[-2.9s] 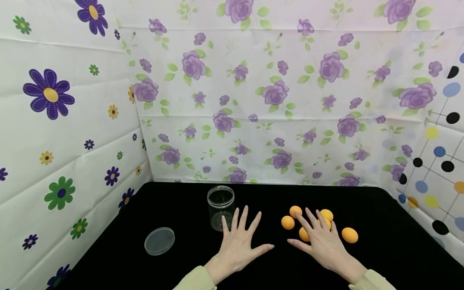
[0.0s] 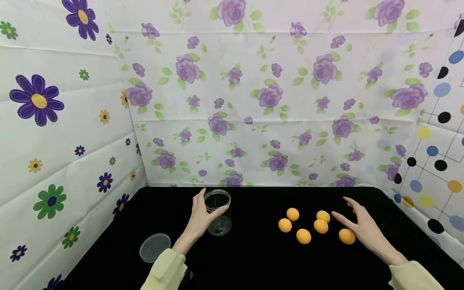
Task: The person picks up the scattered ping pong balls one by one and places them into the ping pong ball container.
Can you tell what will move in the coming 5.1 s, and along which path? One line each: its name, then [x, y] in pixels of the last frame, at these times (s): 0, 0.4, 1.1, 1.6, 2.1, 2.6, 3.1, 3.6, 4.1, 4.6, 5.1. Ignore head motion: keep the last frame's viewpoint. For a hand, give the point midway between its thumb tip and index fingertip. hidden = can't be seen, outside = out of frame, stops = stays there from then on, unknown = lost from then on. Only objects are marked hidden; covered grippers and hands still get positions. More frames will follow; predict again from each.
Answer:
clear plastic jar: [218, 213] [218, 213] [218, 213] [221, 214] [227, 217] [233, 220] [240, 224] [245, 227] [250, 230] stops
left hand: [211, 194] [211, 195] [212, 197] [215, 198] [221, 202] [227, 205] [234, 209] [239, 211] [243, 211] [246, 213] [246, 213]
right hand: [335, 203] [340, 205] [344, 214] [343, 222] [342, 228] [340, 232] stops

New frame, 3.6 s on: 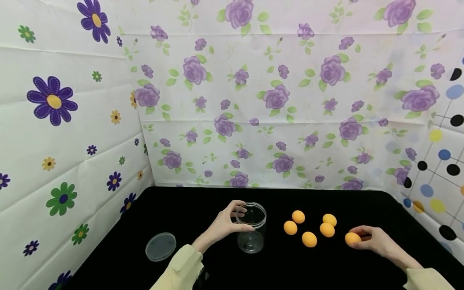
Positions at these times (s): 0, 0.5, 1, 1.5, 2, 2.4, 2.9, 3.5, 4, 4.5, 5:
orange ping pong ball: [353, 239] [353, 239] [353, 240] [353, 237] [349, 230] [346, 226] [339, 221] [332, 217] [324, 212] [315, 208] [305, 203]
right hand: [345, 236] [345, 236] [345, 236] [345, 234] [340, 226] [338, 221] [331, 216] [325, 212] [318, 208] [309, 204] [300, 199]

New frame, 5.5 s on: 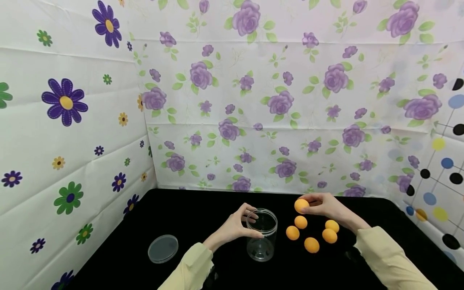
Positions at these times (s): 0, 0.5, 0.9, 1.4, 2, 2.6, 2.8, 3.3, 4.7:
orange ping pong ball: [302, 206] [294, 206] [286, 206] [279, 207] [270, 209] [267, 208] [267, 208] [267, 208] [264, 248]
right hand: [297, 202] [289, 202] [281, 202] [274, 203] [266, 205] [262, 205] [262, 205] [263, 204] [283, 202]

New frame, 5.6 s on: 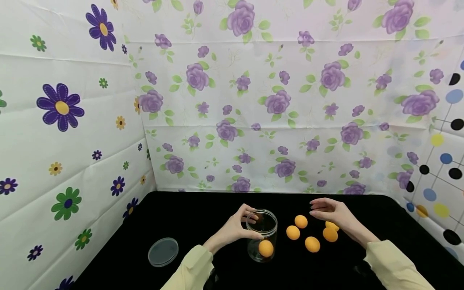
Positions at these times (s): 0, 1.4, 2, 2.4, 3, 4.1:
right hand: [308, 206] [329, 213] [331, 214] [329, 217] [328, 217] [325, 218]

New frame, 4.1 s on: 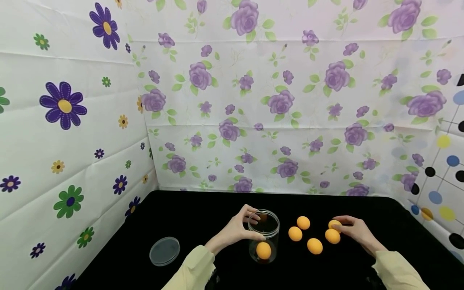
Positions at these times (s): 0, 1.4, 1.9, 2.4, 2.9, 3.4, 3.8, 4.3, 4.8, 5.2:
orange ping pong ball: [335, 226] [336, 221] [335, 220] [330, 217] [326, 215] [323, 213] [319, 212] [315, 211] [312, 209] [308, 210]
right hand: [328, 219] [329, 214] [327, 213] [324, 210] [320, 207] [318, 206] [314, 205] [310, 204] [307, 203] [304, 203]

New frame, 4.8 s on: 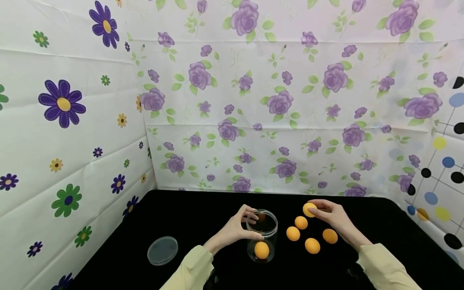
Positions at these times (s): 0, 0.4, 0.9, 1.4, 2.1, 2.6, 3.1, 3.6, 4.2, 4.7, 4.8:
orange ping pong ball: [310, 209] [306, 210] [305, 209] [302, 208] [298, 207] [294, 206] [290, 206] [286, 206] [283, 205] [279, 205] [278, 205]
right hand: [305, 203] [302, 203] [301, 203] [297, 200] [293, 200] [290, 200] [286, 199] [283, 199] [279, 198] [275, 198] [274, 198]

